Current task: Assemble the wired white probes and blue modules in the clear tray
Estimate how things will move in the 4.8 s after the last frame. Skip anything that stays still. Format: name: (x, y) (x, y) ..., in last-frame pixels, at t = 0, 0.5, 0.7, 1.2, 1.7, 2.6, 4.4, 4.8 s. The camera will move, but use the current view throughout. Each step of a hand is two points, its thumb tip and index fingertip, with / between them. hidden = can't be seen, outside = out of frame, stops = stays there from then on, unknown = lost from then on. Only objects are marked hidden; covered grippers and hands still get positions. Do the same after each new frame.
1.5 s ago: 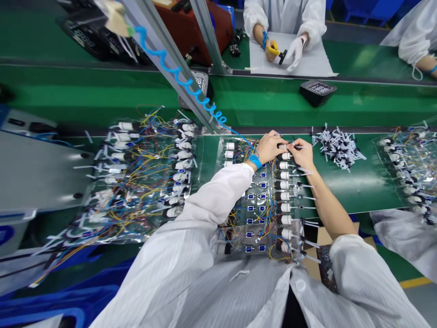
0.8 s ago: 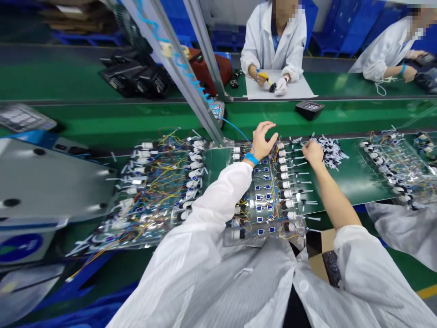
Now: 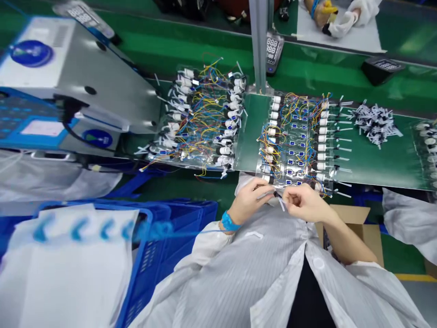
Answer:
white cylindrical probe with wires: (266, 179) (264, 188) (266, 188) (271, 180) (276, 180) (276, 181) (268, 181) (268, 181)
black connector with white tubes: (279, 197) (269, 188) (279, 178) (284, 177) (290, 180) (284, 185) hidden hidden
left hand: (272, 193)/(276, 190) (267, 189)/(269, 194) (268, 189)/(266, 182) (272, 187)/(273, 179) (279, 183)/(280, 177) (279, 183)/(280, 179) (268, 175)/(264, 174) (274, 173)/(273, 173)
right hand: (289, 208)/(289, 209) (267, 196)/(266, 186) (277, 180)/(277, 181) (276, 181)/(282, 179) (280, 179)/(286, 180) (280, 185)/(278, 186) (302, 177)/(300, 172) (360, 135)/(359, 137)

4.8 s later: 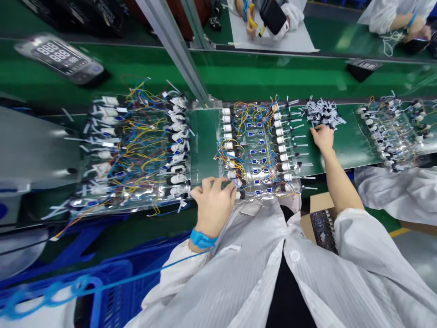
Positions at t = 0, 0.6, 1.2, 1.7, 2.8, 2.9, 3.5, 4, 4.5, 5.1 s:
white cylindrical probe with wires: (237, 183) (242, 184) (245, 183) (244, 182) (246, 182) (246, 182) (247, 183) (247, 183) (247, 183) (237, 181)
black connector with white tubes: (315, 128) (313, 147) (281, 167) (246, 173) (253, 182) (254, 182) (253, 182) (252, 184) (253, 182) (244, 184)
left hand: (236, 188)/(236, 187) (245, 188)/(248, 183) (245, 186)/(245, 180) (245, 186)/(244, 180) (246, 186)/(246, 181) (246, 186)/(246, 181) (247, 185)/(246, 181) (247, 183)/(246, 181) (247, 183)/(246, 181) (234, 186)/(226, 179)
right hand: (314, 128)/(315, 129) (315, 154)/(316, 154) (265, 180)/(270, 179) (238, 180)/(248, 178) (245, 184)/(247, 184) (245, 184)/(247, 185) (246, 183)/(244, 187) (245, 184)/(243, 186) (245, 183)/(243, 184) (238, 187)/(237, 181)

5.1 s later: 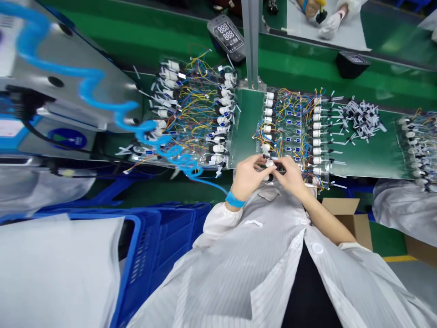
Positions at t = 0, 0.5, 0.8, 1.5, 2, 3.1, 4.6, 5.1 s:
black connector with white tubes: hidden hidden (356, 145) (369, 146) (278, 157) (286, 157) (281, 158) (282, 157)
left hand: (271, 167)/(264, 159) (263, 161)/(260, 160) (268, 161)/(265, 157) (268, 161)/(266, 159) (266, 156)/(268, 154) (276, 160)/(277, 152) stops
right hand: (272, 169)/(271, 164) (292, 166)/(289, 159) (358, 143)/(355, 147) (355, 152)/(361, 150) (274, 165)/(276, 164) (276, 157)/(278, 157) (279, 158)/(276, 158) (280, 158)/(276, 158)

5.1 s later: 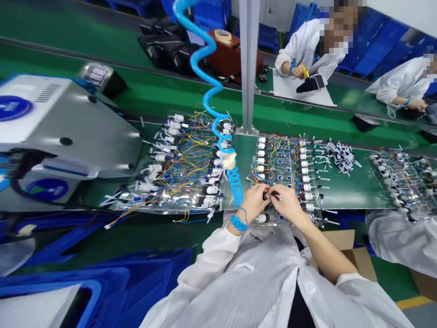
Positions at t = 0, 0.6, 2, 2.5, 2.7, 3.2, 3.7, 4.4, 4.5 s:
black connector with white tubes: hidden hidden hidden (325, 168) (334, 179) (325, 185) (280, 185) stops
left hand: (268, 197)/(271, 192) (267, 197)/(270, 191) (260, 188)/(256, 189) (260, 189)/(260, 187) (261, 186)/(260, 183) (265, 188)/(264, 182) (268, 190)/(268, 185) stops
right hand: (273, 196)/(269, 197) (272, 195)/(266, 197) (346, 179)/(344, 180) (325, 168)/(326, 171) (333, 166)/(337, 177) (325, 183)/(330, 180) (270, 186)/(270, 186) stops

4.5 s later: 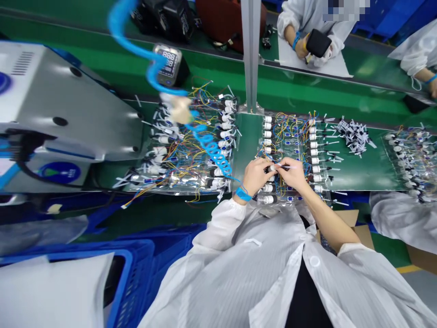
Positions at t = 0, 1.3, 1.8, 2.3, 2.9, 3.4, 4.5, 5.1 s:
left hand: (276, 171)/(276, 166) (278, 171)/(275, 167) (274, 166)/(270, 163) (267, 171)/(267, 171) (272, 165)/(265, 165) (278, 161)/(267, 160) (269, 160)/(271, 155) (270, 161)/(268, 159)
right hand: (277, 167)/(278, 170) (276, 165)/(274, 167) (272, 170)/(272, 163) (270, 160)/(262, 155) (295, 165)/(290, 164) (341, 154)/(334, 150) (347, 155)/(346, 153) (346, 164)/(341, 158)

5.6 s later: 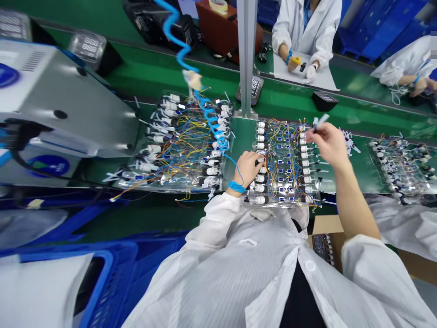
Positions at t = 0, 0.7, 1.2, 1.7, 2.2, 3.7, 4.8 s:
black connector with white tubes: (318, 126) (272, 155) (272, 154) (269, 154) (274, 151) (270, 154) hidden
left hand: (262, 162)/(262, 160) (264, 161)/(264, 156) (267, 160)/(265, 156) (264, 160)/(264, 157) (265, 160)/(264, 156) (265, 160)/(264, 156) (242, 152)/(238, 154)
right hand: (309, 135)/(310, 132) (264, 157)/(269, 156) (262, 154)/(268, 154) (264, 156)/(263, 156) (264, 154)/(267, 152) (264, 159)/(262, 155) (263, 160)/(256, 156)

